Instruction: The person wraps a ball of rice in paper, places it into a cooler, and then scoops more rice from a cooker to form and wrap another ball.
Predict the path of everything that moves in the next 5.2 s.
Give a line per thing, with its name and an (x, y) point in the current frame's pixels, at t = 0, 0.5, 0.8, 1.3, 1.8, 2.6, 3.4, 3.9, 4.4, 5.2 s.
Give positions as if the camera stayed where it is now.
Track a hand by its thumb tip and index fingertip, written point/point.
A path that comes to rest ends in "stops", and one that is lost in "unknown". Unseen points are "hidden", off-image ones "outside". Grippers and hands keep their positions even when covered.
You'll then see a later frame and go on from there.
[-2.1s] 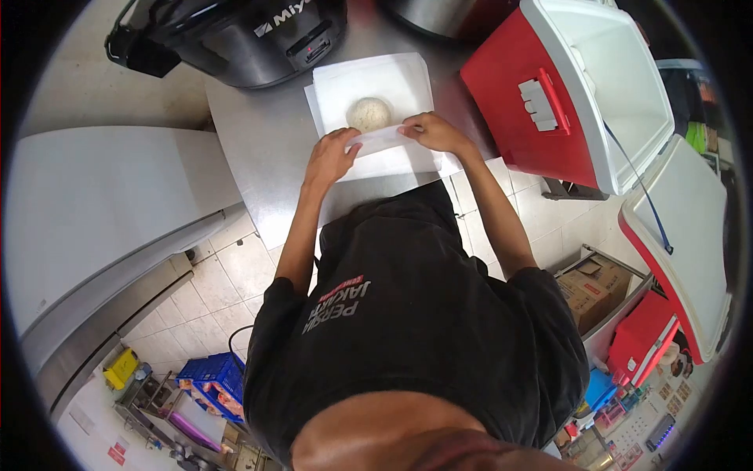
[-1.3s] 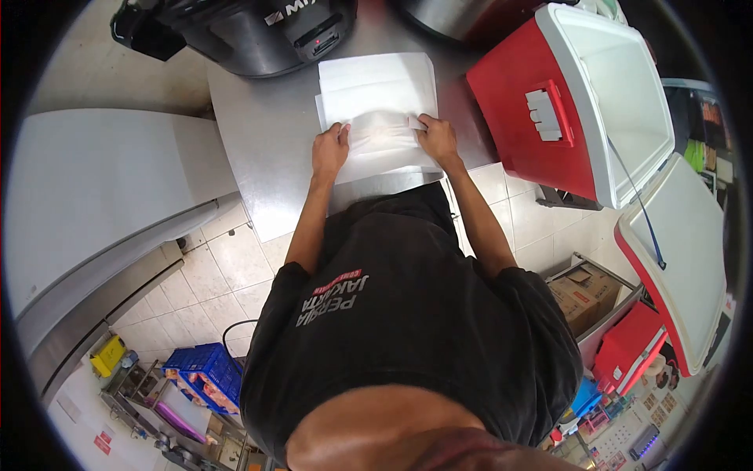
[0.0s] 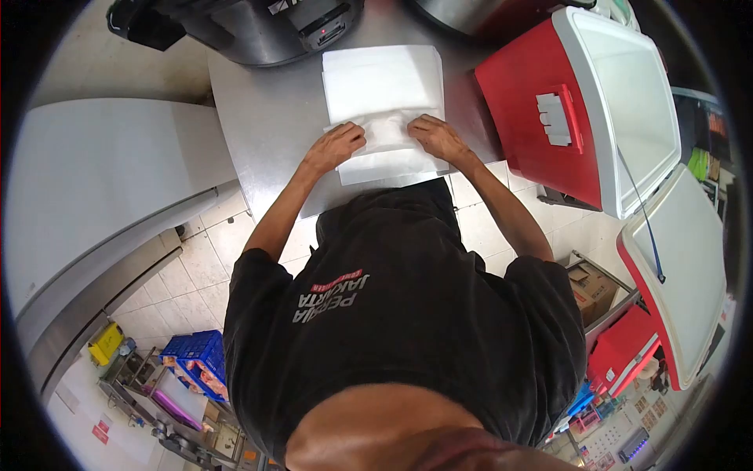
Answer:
rice ball: (386, 130) (382, 131) (382, 128) (382, 123) (383, 119) (383, 118) (377, 110) (389, 118) (423, 117) (400, 105)
white wrapping paper sheet: (386, 132) (384, 131) (384, 126) (383, 124) (383, 120) (383, 118) (382, 115) (391, 111) (415, 110) (402, 110)
left hand: (352, 142)/(359, 139) (354, 149)/(363, 138) (351, 138)/(361, 130) (373, 138)/(367, 127) (362, 122)/(357, 106) (361, 124)/(362, 118) (363, 126)/(364, 118) (379, 113)/(371, 102) (401, 110)/(399, 105) (381, 113)/(380, 109)
right hand: (420, 134)/(410, 130) (413, 142)/(408, 133) (409, 128)/(408, 120) (395, 135)/(404, 123) (402, 122)/(406, 108) (412, 121)/(407, 116) (405, 136)/(402, 118) (408, 136)/(406, 115) (400, 108)/(402, 106) (383, 110)/(416, 93)

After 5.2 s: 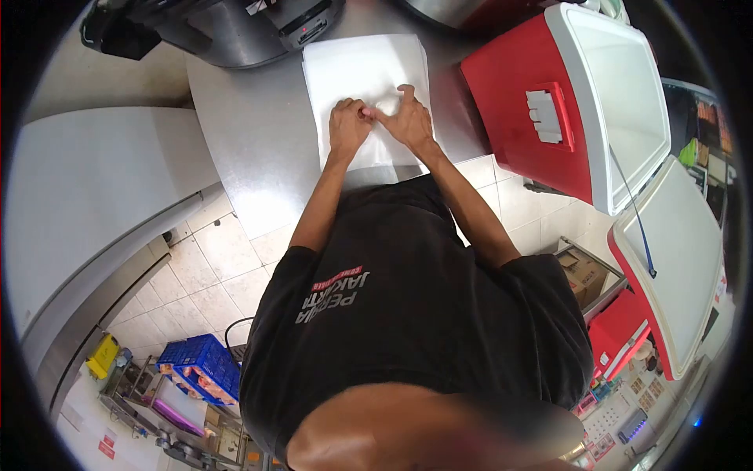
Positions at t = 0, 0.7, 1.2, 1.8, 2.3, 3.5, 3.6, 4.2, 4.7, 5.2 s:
rice ball: (387, 107) (387, 114) (382, 109) (383, 117) (377, 118) (373, 117) (374, 113) (366, 93) (655, 66) (583, 123)
white wrapping paper sheet: (387, 107) (387, 114) (382, 109) (383, 117) (377, 118) (373, 117) (374, 113) (366, 93) (655, 66) (583, 123)
left hand: (366, 111)/(364, 107) (390, 130)/(374, 85) (382, 111)/(365, 94) (385, 129)/(384, 86) (369, 134)/(373, 93) (356, 101)/(348, 97) (362, 100)/(342, 96) (369, 89)/(361, 80) (387, 112)/(379, 91) (388, 106)/(380, 84)
right hand: (367, 108)/(401, 89) (393, 106)/(401, 94) (388, 105)/(396, 111) (385, 131)/(384, 93) (389, 131)/(383, 95) (400, 104)/(399, 91) (383, 114)/(394, 91) (360, 117)/(379, 78) (645, 35)/(644, 20) (582, 97)/(585, 107)

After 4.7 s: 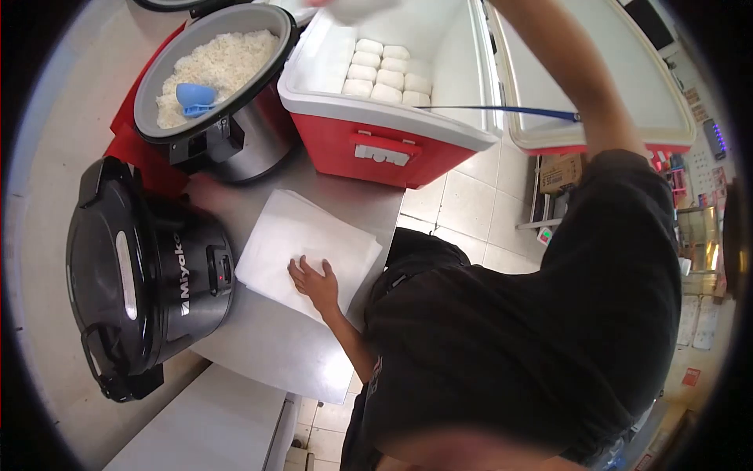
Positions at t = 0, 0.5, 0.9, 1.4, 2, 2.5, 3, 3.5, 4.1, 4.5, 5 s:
rice ball: (359, 7) (423, 73) (420, 71) (419, 72) hidden hidden hidden hidden hidden hidden hidden
blue rice scoop: (196, 100) (196, 100) (196, 100) (196, 100) (196, 100) (210, 78) (228, 66) (222, 82) (210, 103) (215, 89) (190, 35)
white wrapping paper sheet: (359, 7) (423, 73) (420, 71) (419, 72) hidden hidden hidden hidden hidden hidden hidden
left hand: (318, 258)/(300, 253) (314, 255)/(294, 249) (310, 256)/(292, 247) (353, 242)/(299, 232) (311, 211)/(293, 212) (277, 179)/(254, 189) (260, 159)/(242, 166) (255, 155)/(250, 158) (244, 154)/(245, 161) (243, 155)/(245, 163) (256, 165)/(251, 171)
right hand: (314, 14)/outside (399, 61)/(410, 60) (412, 66)/(421, 70) (432, 65)/(430, 67) (210, 64)/(227, 52) (216, 68)/(219, 63) (238, 60)/(239, 56) (236, 69)/(238, 67) (233, 88)/(233, 91) (241, 73)/(238, 75) (192, 33)/(194, 42)

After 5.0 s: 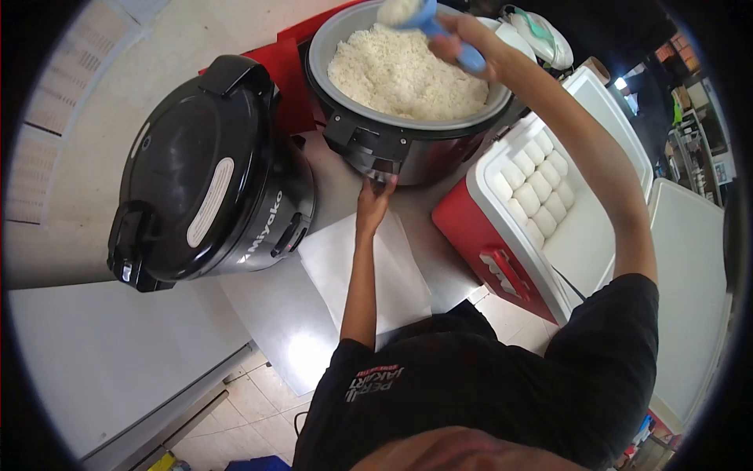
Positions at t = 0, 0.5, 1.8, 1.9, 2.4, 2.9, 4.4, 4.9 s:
rice ball: hidden hidden (364, 288) (364, 288) (364, 288) (370, 297) (374, 310) (373, 298)
white wrapping paper sheet: (366, 273) hidden (366, 276) (364, 277) (365, 274) (371, 280) (378, 296) (375, 284)

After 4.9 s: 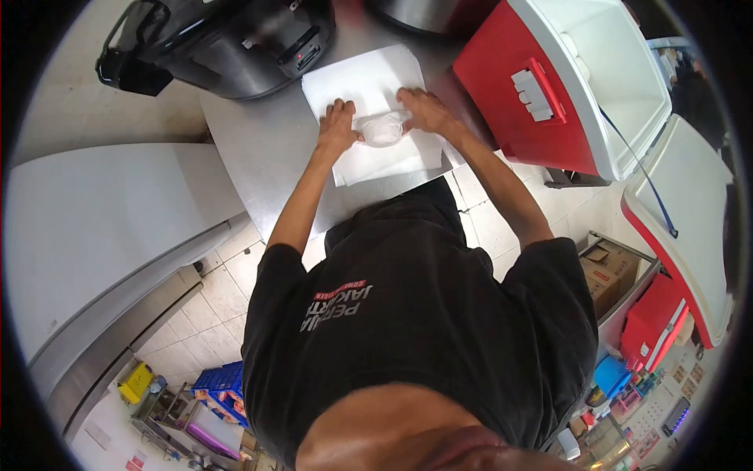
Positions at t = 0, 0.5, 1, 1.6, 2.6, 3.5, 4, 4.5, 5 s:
rice ball: (381, 130) (380, 133) (380, 131) (394, 109) hidden (594, 94) (595, 90) (591, 94) hidden
white wrapping paper sheet: (381, 130) (380, 133) (381, 131) (391, 110) hidden (593, 97) (594, 93) (590, 96) hidden
left hand: (357, 127)/(355, 117) (360, 134)/(355, 130) (361, 132)/(357, 122) (377, 127)/(372, 113) (390, 124)/(381, 110) (377, 105)/(371, 98) (393, 110)/(375, 93) (425, 125)/(397, 86) (432, 102)/(420, 85)
right hand: (404, 125)/(401, 104) (407, 132)/(403, 130) (403, 156)/(400, 136) (383, 129)/(394, 97) unknown

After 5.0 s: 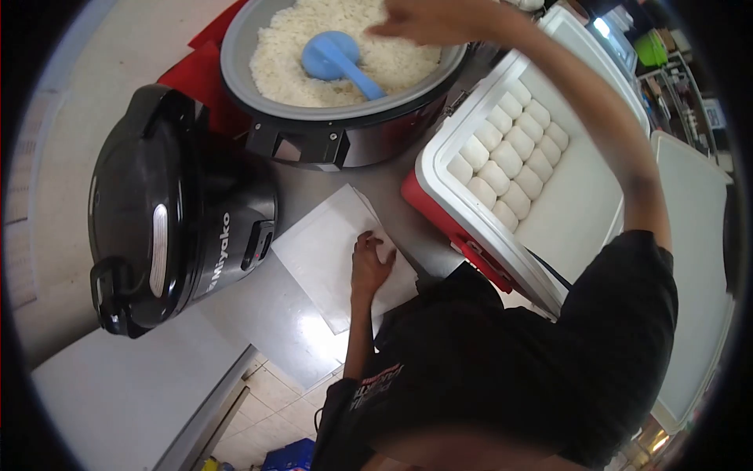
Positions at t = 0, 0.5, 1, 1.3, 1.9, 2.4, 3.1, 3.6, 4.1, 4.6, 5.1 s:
blue rice scoop: (335, 59) outside (320, 84) (331, 37) (356, 59) (348, 60) (287, 49) (301, 72) (311, 56) (352, 73) (322, 81)
left hand: (390, 246)/(374, 229) (296, 133)/(259, 137) (296, 139)/(258, 138) stops
right hand: (389, 40)/(413, 33) outside (348, 92)/(356, 88) (355, 46)/(357, 43) (389, 64)/(386, 63) (378, 53)/(376, 42) (300, 59)/(316, 57) (330, 80)/(340, 74) (339, 52)/(346, 50) (380, 71)/(377, 69) (353, 85)/(357, 83)

